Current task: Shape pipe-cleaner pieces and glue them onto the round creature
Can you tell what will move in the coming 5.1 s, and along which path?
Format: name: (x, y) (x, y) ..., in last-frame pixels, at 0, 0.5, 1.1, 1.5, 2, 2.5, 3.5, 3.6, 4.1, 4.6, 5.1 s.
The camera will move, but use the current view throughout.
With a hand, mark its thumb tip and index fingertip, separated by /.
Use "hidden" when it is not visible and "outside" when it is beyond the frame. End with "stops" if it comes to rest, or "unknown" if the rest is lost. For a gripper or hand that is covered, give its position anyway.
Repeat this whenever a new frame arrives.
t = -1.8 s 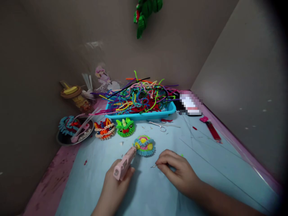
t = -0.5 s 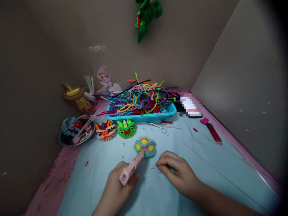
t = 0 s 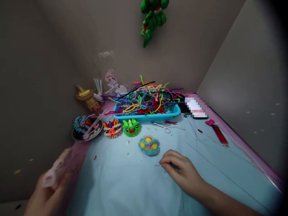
pink hot glue gun: (98, 170) (65, 176) stops
round blue and yellow pipe-cleaner creature: (149, 145) (149, 145) (149, 145) (155, 140) (156, 141) (160, 146) stops
thin metal needle tool: (159, 165) (159, 158) (162, 149) (167, 141) (169, 141) (166, 145) (166, 146) (166, 146) (174, 143) (171, 145) (174, 144)
tiny white eye piece: (156, 166) (157, 158) (161, 151) (163, 146) (167, 140) (164, 144) (162, 145) (163, 145) (169, 140) (168, 144) hidden
right hand: (164, 162)/(161, 168) (164, 158)/(161, 162) (164, 151)/(163, 153) (167, 143)/(168, 145) (173, 142)/(170, 144) (174, 148)/(165, 147) (174, 150)/(165, 147) (173, 149)/(165, 147) (180, 145)/(171, 140) (176, 147)/(168, 144) (175, 144)/(172, 142)

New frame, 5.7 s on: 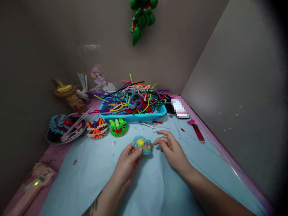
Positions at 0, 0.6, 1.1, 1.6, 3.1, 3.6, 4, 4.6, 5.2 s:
thin metal needle tool: (154, 143) (154, 148) (152, 148) stops
left hand: (143, 147)/(142, 147) (149, 151)/(148, 146) (149, 152)/(149, 146) (150, 153)/(149, 148) (151, 153)/(147, 150) stops
right hand: (160, 140)/(157, 134) (155, 149)/(153, 151) (154, 150)/(152, 151) (154, 149)/(151, 150) (157, 150)/(152, 151) stops

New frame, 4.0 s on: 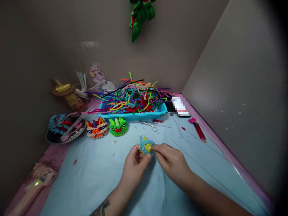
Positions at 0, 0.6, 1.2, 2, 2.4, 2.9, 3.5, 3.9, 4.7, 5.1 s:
round blue and yellow pipe-cleaner creature: (146, 145) (146, 145) (146, 145) (146, 145) (146, 144) (146, 144) (144, 145) (134, 140) (132, 141) (132, 141)
thin metal needle tool: (153, 149) (153, 149) (152, 149) (153, 149) (152, 149) (153, 151) (155, 149) (158, 146) (156, 149) (153, 150)
tiny white eye piece: (149, 147) (149, 147) (149, 147) (149, 147) (149, 147) (148, 146) (147, 145) (130, 138) (125, 144) (125, 144)
left hand: (153, 154)/(148, 150) (153, 154)/(148, 150) (152, 153)/(148, 150) (152, 154)/(147, 150) (151, 153)/(147, 149) (150, 153)/(147, 150) (150, 152)/(147, 147) (133, 143)/(132, 143) (124, 161)/(123, 155) (104, 159)/(104, 155)
right hand: (157, 152)/(151, 151) (158, 152)/(151, 151) (158, 151)/(151, 150) (158, 152)/(151, 150) (159, 152)/(151, 150) (158, 154)/(147, 148) (159, 152)/(150, 143) (161, 148)/(155, 141) (159, 151)/(152, 147) (156, 152)/(156, 156)

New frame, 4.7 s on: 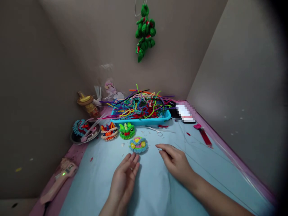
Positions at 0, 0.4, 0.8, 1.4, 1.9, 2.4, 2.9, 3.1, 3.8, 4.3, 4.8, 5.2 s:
thin metal needle tool: (160, 149) (157, 151) (154, 156) (151, 152) (147, 149) (148, 152) (148, 154) (147, 154) (147, 152) (148, 153) (150, 148) (153, 154)
left hand: (132, 159)/(131, 154) (116, 156)/(116, 153) (123, 156)/(124, 157) (125, 152)/(126, 155) (143, 150)/(146, 152) (143, 154)/(148, 156) (142, 156)/(148, 158) (142, 157)/(147, 160) (143, 153)/(146, 157) (143, 156)/(147, 160) (138, 147)/(139, 153) (150, 161)/(151, 168)
right hand: (162, 151)/(156, 147) (160, 152)/(160, 156) (157, 156)/(158, 161) (153, 152)/(150, 153) (150, 150)/(147, 152) (150, 153)/(150, 158) (149, 155)/(149, 161) (150, 156)/(148, 161) (150, 154)/(147, 154) (149, 155)/(148, 159) (154, 147)/(154, 150) (156, 145)/(157, 147)

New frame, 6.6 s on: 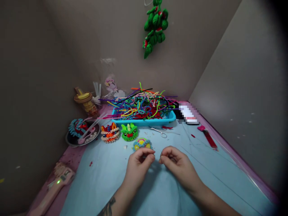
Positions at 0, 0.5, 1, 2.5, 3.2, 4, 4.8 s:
thin metal needle tool: (160, 158) (165, 161) (166, 163) (165, 164) (159, 159) (158, 160) (156, 158)
left hand: (157, 156)/(153, 154) (150, 153)/(148, 150) (151, 154)/(148, 148) (151, 154)/(147, 148) (150, 154)/(144, 147) (158, 160)/(150, 148) (120, 159)/(124, 159)
right hand: (159, 156)/(162, 159) (172, 164)/(177, 166) (169, 166)/(175, 170) (169, 169)/(172, 172) (166, 163)/(165, 168) (163, 160)/(162, 166) (162, 158)/(161, 162)

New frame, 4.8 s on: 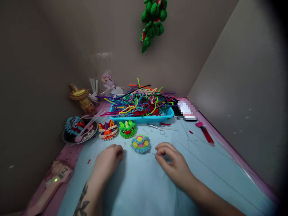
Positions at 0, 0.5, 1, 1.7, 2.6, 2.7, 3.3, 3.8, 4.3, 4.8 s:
thin metal needle tool: (154, 154) (154, 155) (155, 159) (155, 160) (155, 162) (156, 162) (154, 160) stops
tiny white eye piece: (152, 154) (152, 154) (153, 158) stops
left hand: (118, 156)/(122, 156) (132, 148)/(132, 152) (144, 152)/(141, 150) (146, 155)/(142, 150) (149, 156)/(143, 151) (151, 158)/(144, 147) (151, 158)/(145, 145) (151, 158)/(146, 145) (149, 158)/(146, 147) (150, 157)/(150, 158)
right hand: (159, 155)/(159, 158) (159, 156)/(160, 160) (160, 159)/(161, 165) (161, 161)/(161, 167) (162, 163)/(162, 170) (162, 162)/(161, 170) (158, 160)/(158, 166) (156, 160)/(155, 165) stops

